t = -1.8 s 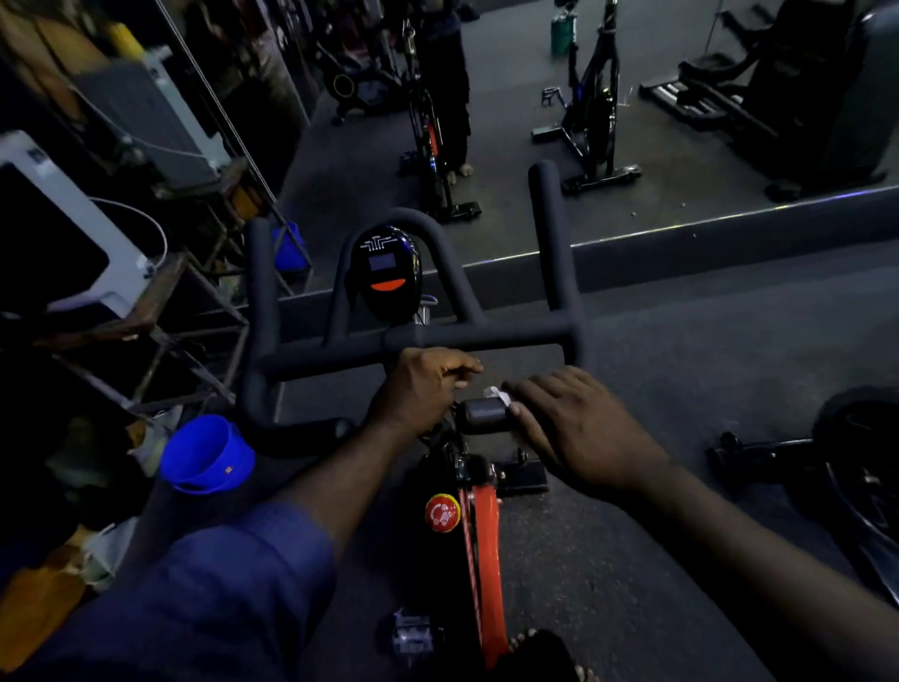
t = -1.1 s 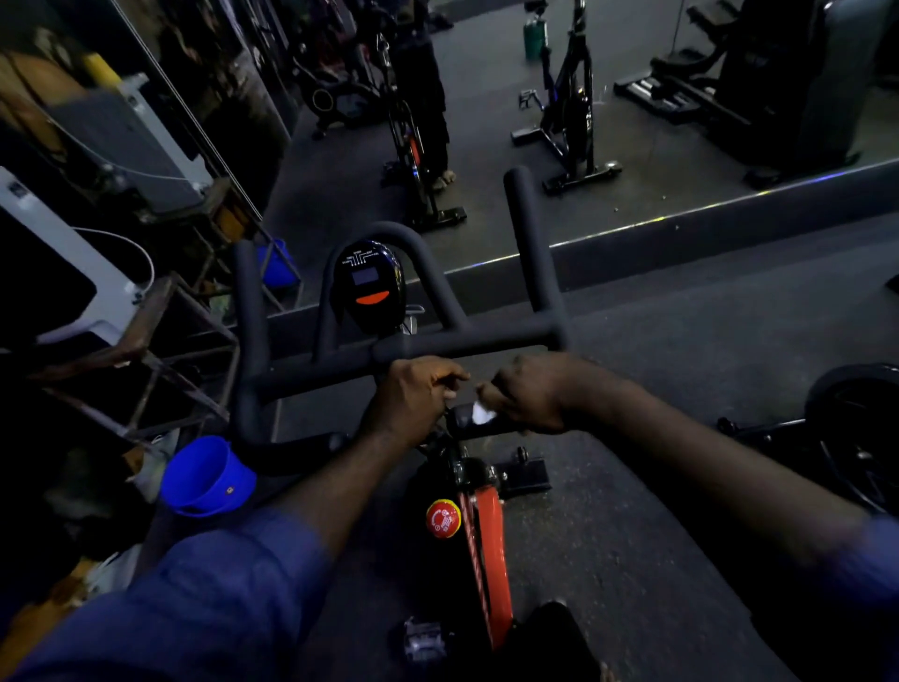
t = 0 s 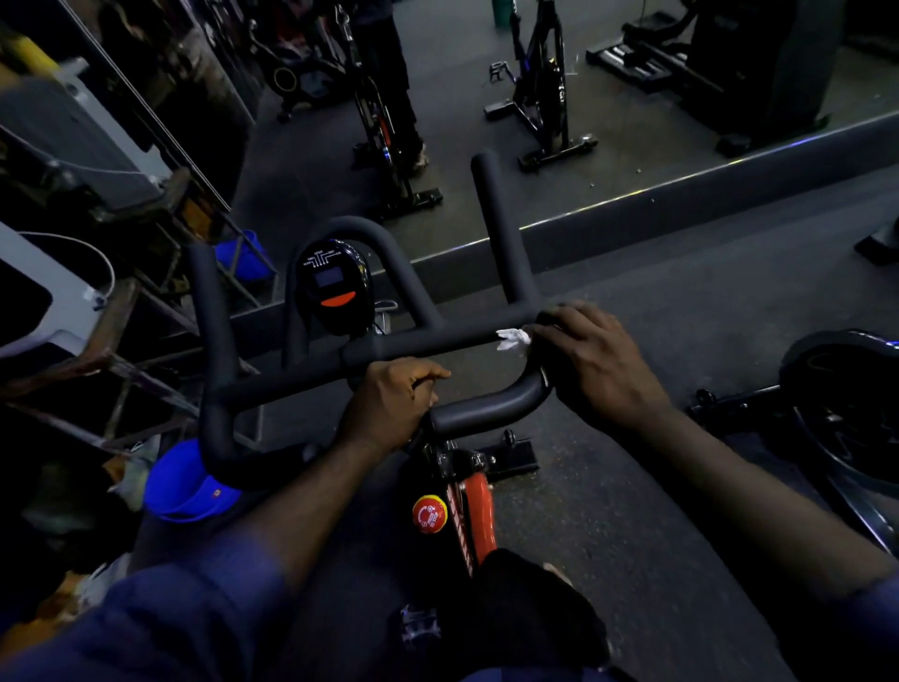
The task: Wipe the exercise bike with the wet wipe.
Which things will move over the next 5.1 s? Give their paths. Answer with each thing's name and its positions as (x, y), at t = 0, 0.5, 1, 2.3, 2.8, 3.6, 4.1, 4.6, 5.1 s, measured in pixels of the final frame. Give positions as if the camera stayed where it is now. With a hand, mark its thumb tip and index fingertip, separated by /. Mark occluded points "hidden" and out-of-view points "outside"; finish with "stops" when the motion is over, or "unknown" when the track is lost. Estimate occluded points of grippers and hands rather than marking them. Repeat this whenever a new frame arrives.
white wet wipe: (514, 339) (501, 344) (477, 447) (521, 346) (428, 332) (418, 351) (430, 324) (417, 305) (394, 277)
left hand: (423, 383)/(444, 372) (424, 378)/(445, 371) (424, 376)/(446, 371) (513, 369)/(471, 398) (502, 373)/(460, 398) (523, 375)/(464, 408) (521, 372)/(471, 403) (452, 351)/(445, 349) (418, 341)/(415, 332)
right hand: (548, 355)/(531, 325) (536, 360)/(527, 339) (456, 455)/(452, 447) (546, 320)/(526, 312) (435, 327)/(417, 317) (419, 330)/(408, 335) (446, 323)/(427, 318) (437, 317)/(433, 316) (419, 282)/(424, 278)

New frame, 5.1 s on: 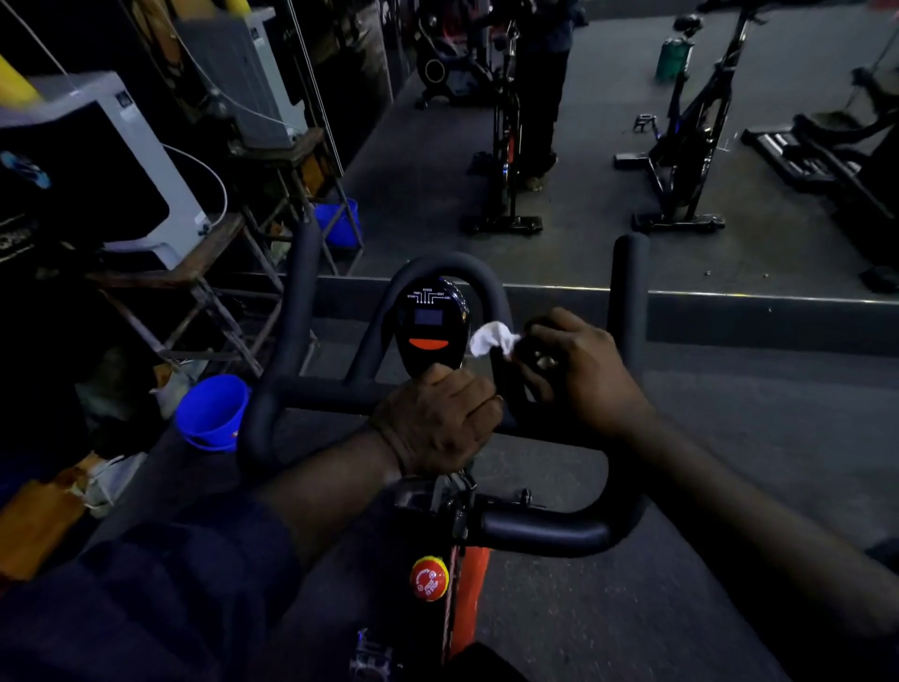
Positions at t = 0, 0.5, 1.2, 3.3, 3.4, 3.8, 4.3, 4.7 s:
white wet wipe: (493, 339) (484, 307) (446, 263) hidden (448, 264) (500, 267) (512, 315) (519, 364)
right hand: (518, 355)/(525, 351) (513, 319)/(500, 304) (472, 274)/(458, 268) unknown

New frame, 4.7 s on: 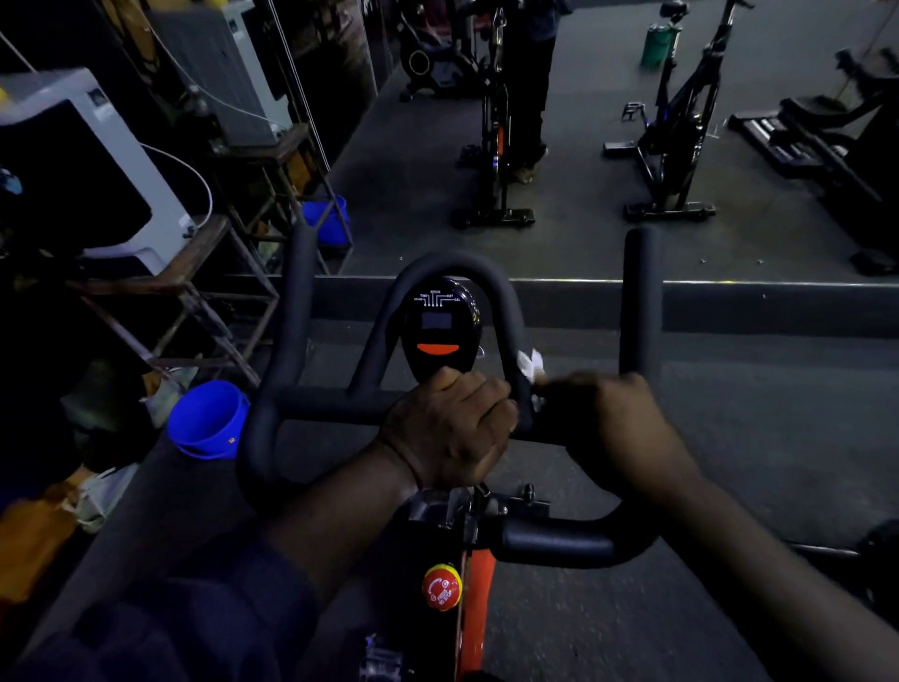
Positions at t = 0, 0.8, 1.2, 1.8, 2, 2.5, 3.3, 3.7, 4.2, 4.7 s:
white wet wipe: (531, 366) (588, 400) (641, 390) (675, 459) (682, 422) (634, 322) (623, 263) (639, 243) (658, 218) (621, 209)
left hand: (507, 420)/(504, 406) (564, 397)/(567, 386) (607, 448)/(553, 406) (617, 450)/(558, 412) (617, 448)/(558, 411) (613, 450)/(552, 412) (629, 456)/(573, 388) (631, 458)/(575, 388) (630, 459)/(555, 402) (630, 456)/(561, 398)
right hand: (572, 413)/(540, 400) (618, 432)/(593, 407) (637, 423)/(631, 395) (680, 481)/(676, 471) (686, 432)/(678, 427) (631, 376)/(627, 370) (634, 281)/(634, 280) (632, 275)/(621, 274) (662, 233)/(652, 250) (621, 215)/(622, 234)

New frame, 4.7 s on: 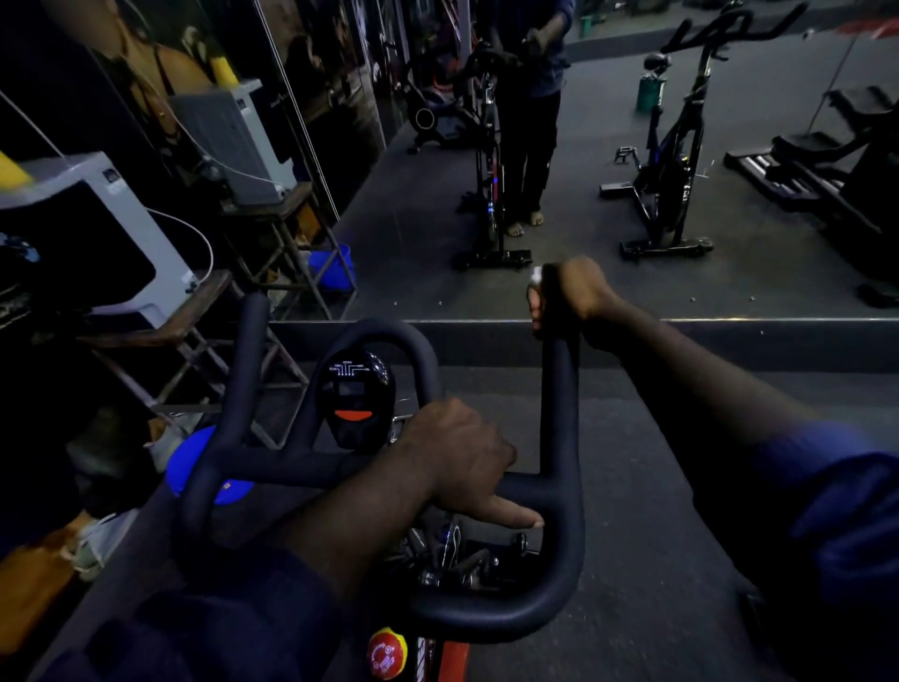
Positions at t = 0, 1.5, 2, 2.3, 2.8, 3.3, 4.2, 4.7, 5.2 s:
white wet wipe: (537, 277) (571, 283) (577, 297) (526, 439) (529, 407) (555, 293) (570, 501) outside hidden
left hand: (540, 523)/(484, 460) (539, 526)/(490, 450) (539, 526)/(491, 453) (537, 522)/(494, 453) (544, 458)/(516, 432) (564, 388)/(537, 409) (526, 506)/(506, 497) unknown
right hand: (539, 281)/(538, 300) (583, 299)/(578, 283) (597, 330)/(582, 312) (539, 461)/(526, 448) (543, 419)/(541, 402) (569, 302)/(558, 296) (561, 522)/(566, 516) outside unknown

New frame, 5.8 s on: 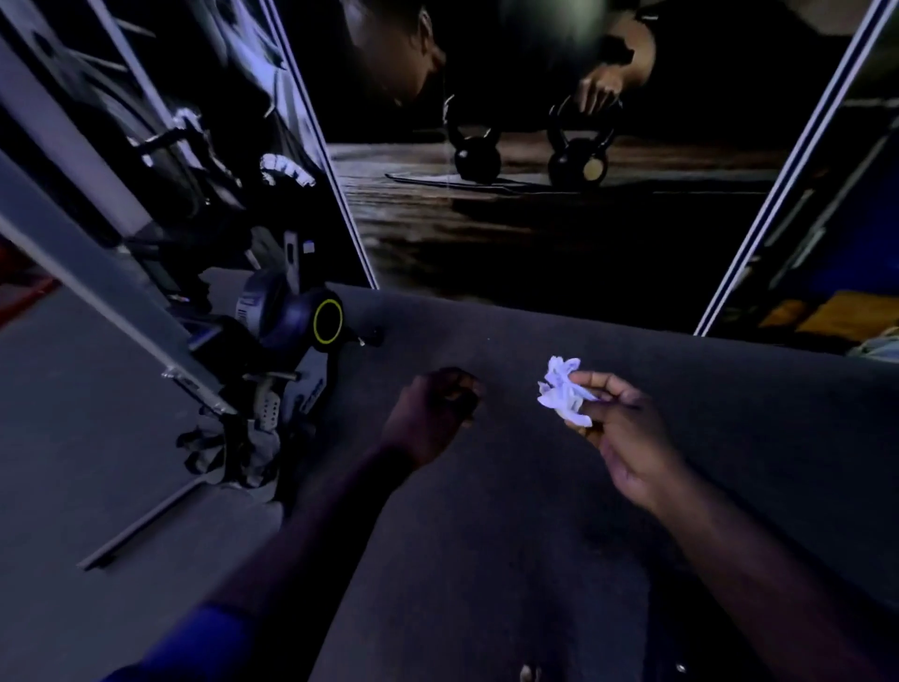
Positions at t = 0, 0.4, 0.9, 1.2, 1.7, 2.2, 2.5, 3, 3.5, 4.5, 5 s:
white wet wipe: (565, 391) (656, 291) outside outside outside hidden hidden hidden hidden hidden hidden
left hand: (470, 394)/(483, 395) (586, 262)/(592, 265) (859, 266)/(864, 265) outside outside unknown
right hand: (575, 410)/(569, 381) (662, 288)/(668, 282) outside outside outside unknown

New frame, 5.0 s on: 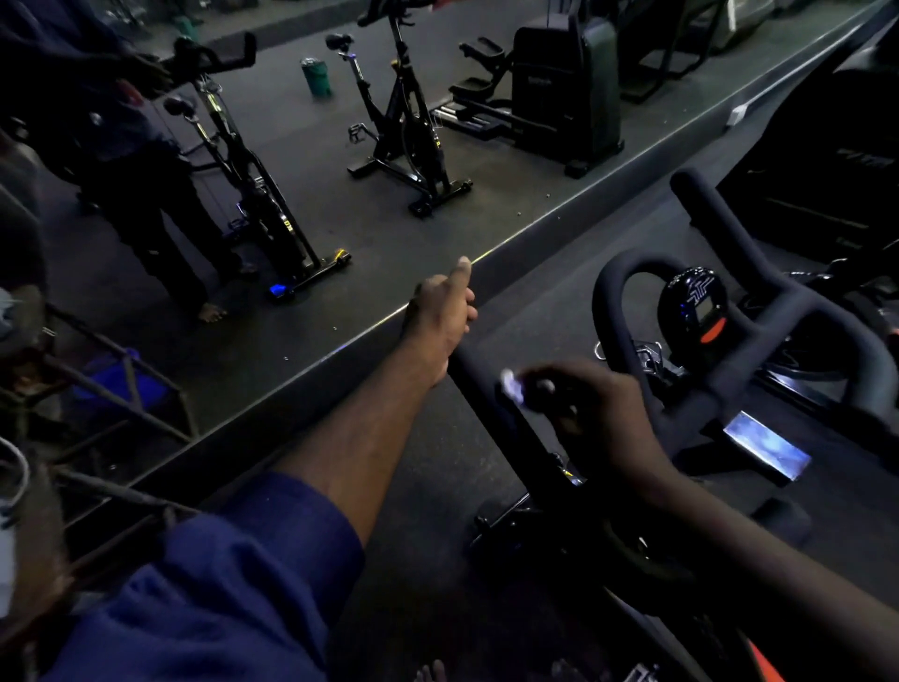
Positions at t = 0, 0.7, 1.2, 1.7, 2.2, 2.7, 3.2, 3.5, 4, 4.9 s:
white wet wipe: (511, 387) (475, 343) (449, 367) (462, 366) (474, 366) (502, 356) (536, 424) hidden hidden (612, 498)
left hand: (462, 255)/(474, 300) (459, 261)/(469, 312) (482, 270)/(486, 318) (497, 281)/(501, 333) (508, 299)/(488, 316) (522, 298)/(477, 321) (495, 316)/(476, 338) (475, 303)/(467, 340) (469, 305)/(466, 343) (574, 432)/(562, 412)
right hand: (516, 383)/(514, 366) (476, 359)/(471, 360) (474, 373)/(460, 365) (467, 384)/(437, 363) (487, 397)/(489, 380) (524, 379)/(507, 364) (556, 449)/(542, 441) (580, 517)/(560, 519) (548, 537)/(536, 526) (621, 544)/(607, 502)

